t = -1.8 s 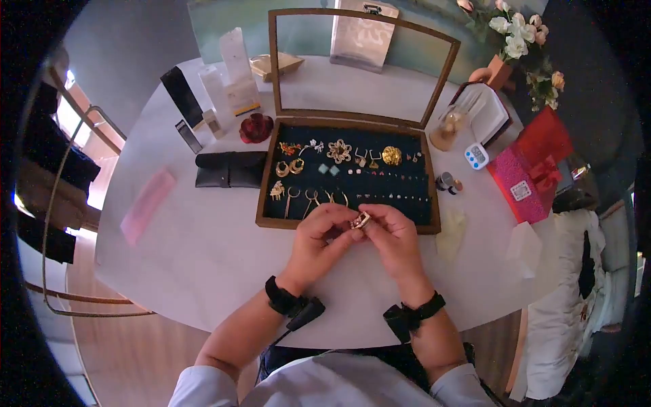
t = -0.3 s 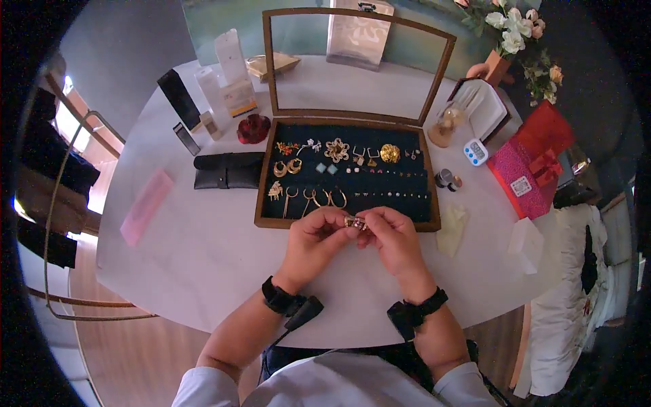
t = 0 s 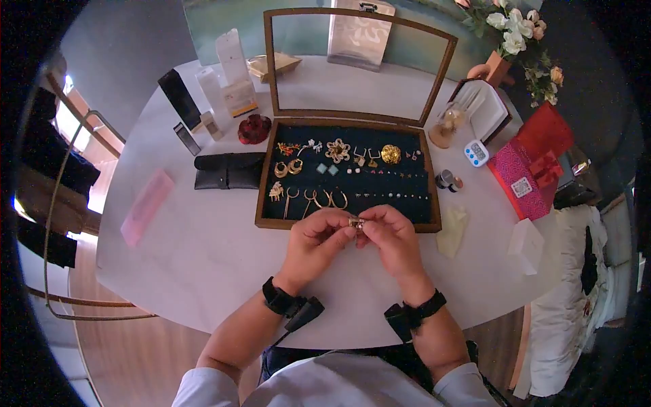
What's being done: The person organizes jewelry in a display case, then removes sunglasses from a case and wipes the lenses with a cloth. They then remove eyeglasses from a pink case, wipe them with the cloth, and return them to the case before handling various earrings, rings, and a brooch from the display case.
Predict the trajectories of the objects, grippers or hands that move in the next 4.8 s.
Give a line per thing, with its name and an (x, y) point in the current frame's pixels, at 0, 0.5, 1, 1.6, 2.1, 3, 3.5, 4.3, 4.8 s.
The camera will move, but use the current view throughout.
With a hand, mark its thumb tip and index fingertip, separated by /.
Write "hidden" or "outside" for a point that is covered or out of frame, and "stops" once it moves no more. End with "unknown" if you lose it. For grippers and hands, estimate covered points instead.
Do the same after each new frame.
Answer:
right hand: (367, 222)/(359, 217) (362, 229)/(361, 219) (362, 232)/(363, 220) (365, 228)/(363, 221) (363, 233)/(362, 221) stops

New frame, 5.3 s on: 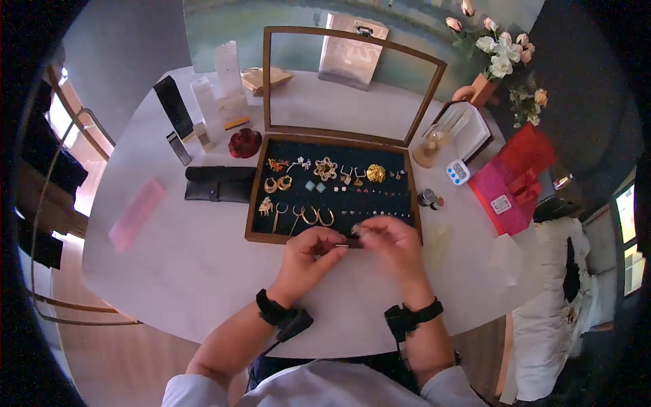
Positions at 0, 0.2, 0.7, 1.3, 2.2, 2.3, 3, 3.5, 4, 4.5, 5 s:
gold rectangular ring: (358, 230) (404, 173) (394, 155) (397, 160) stops
right hand: (366, 232)/(365, 224) (409, 178)/(410, 174) (398, 155)/(401, 154) (400, 161)/(398, 157) (403, 165)/(397, 162) (405, 164)/(399, 160) (403, 171)/(395, 169) (405, 167)/(397, 159) (413, 169)/(406, 161) (412, 180)/(404, 172) (401, 178)/(402, 171)

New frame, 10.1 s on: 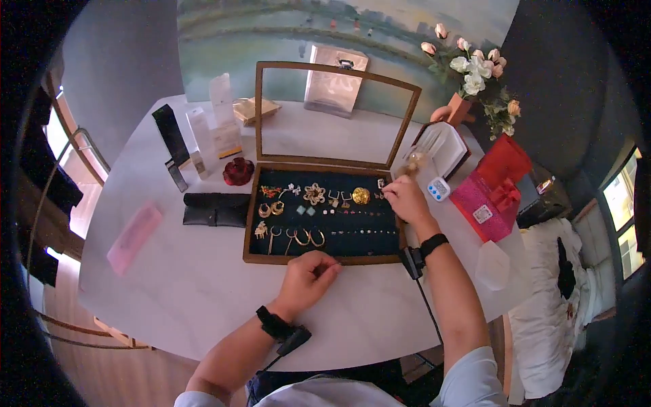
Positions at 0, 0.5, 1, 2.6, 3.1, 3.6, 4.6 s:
left hand: (337, 268)/(333, 266) (337, 268)/(332, 267) (337, 267)/(333, 266) (337, 268)/(333, 266) (335, 263)/(331, 263) (262, 227)/(272, 232) (228, 224)/(215, 210)
right hand: (386, 192)/(386, 190) (381, 197)/(381, 194) (379, 195)/(380, 193) (382, 198)/(381, 194) (379, 201)/(380, 196) (353, 234)/(358, 238) (356, 240)/(362, 243)

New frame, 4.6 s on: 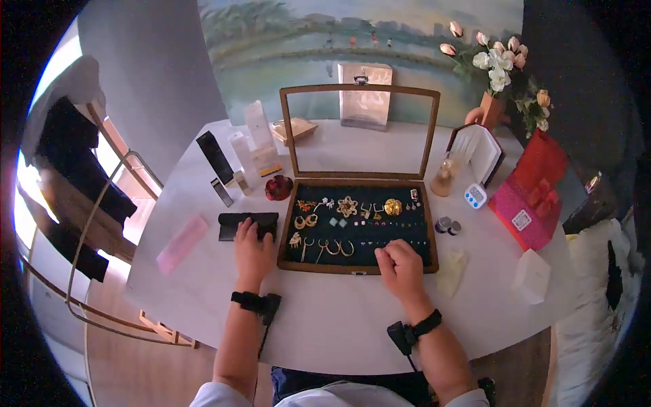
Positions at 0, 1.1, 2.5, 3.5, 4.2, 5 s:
dark red flower brooch: (279, 188) (282, 183) (364, 257) (361, 257) (352, 257) (354, 261)
left hand: (266, 234)/(256, 223) (282, 191)/(274, 177) (353, 267)/(355, 248) (341, 261)/(348, 250) (350, 273)/(348, 241) (356, 282)/(351, 244)
right hand: (380, 250)/(386, 253) (376, 251)/(383, 256) (378, 251)/(379, 238) (377, 259)/(380, 243) (367, 269)/(365, 253) (369, 275)/(364, 250)

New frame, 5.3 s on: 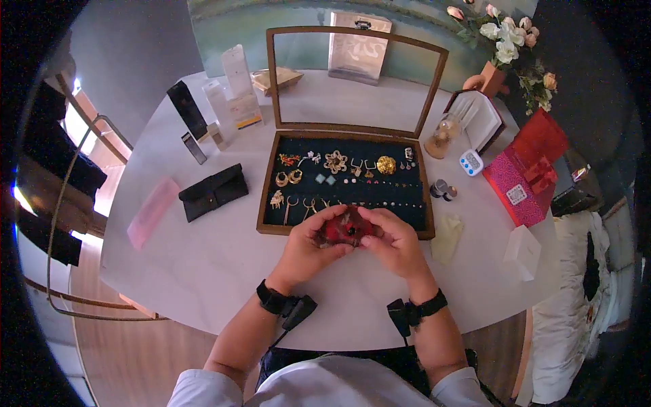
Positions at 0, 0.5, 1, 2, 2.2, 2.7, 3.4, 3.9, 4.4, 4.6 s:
left hand: (350, 249)/(345, 207) (351, 247)/(344, 206) (353, 244)/(348, 207) (346, 238)/(351, 220) (345, 240)/(350, 222) (340, 240)/(348, 225) (342, 230)/(343, 228) (339, 229)/(340, 225) (342, 237)/(343, 228) (348, 240)/(346, 229)
right hand: (363, 242)/(360, 210) (352, 245)/(360, 218) (354, 239)/(362, 221) (356, 239)/(360, 218) (355, 242)/(358, 225) (363, 234)/(364, 227) (357, 239)/(360, 232) (355, 237)/(363, 230) (355, 236)/(361, 227) (360, 234)/(367, 227)

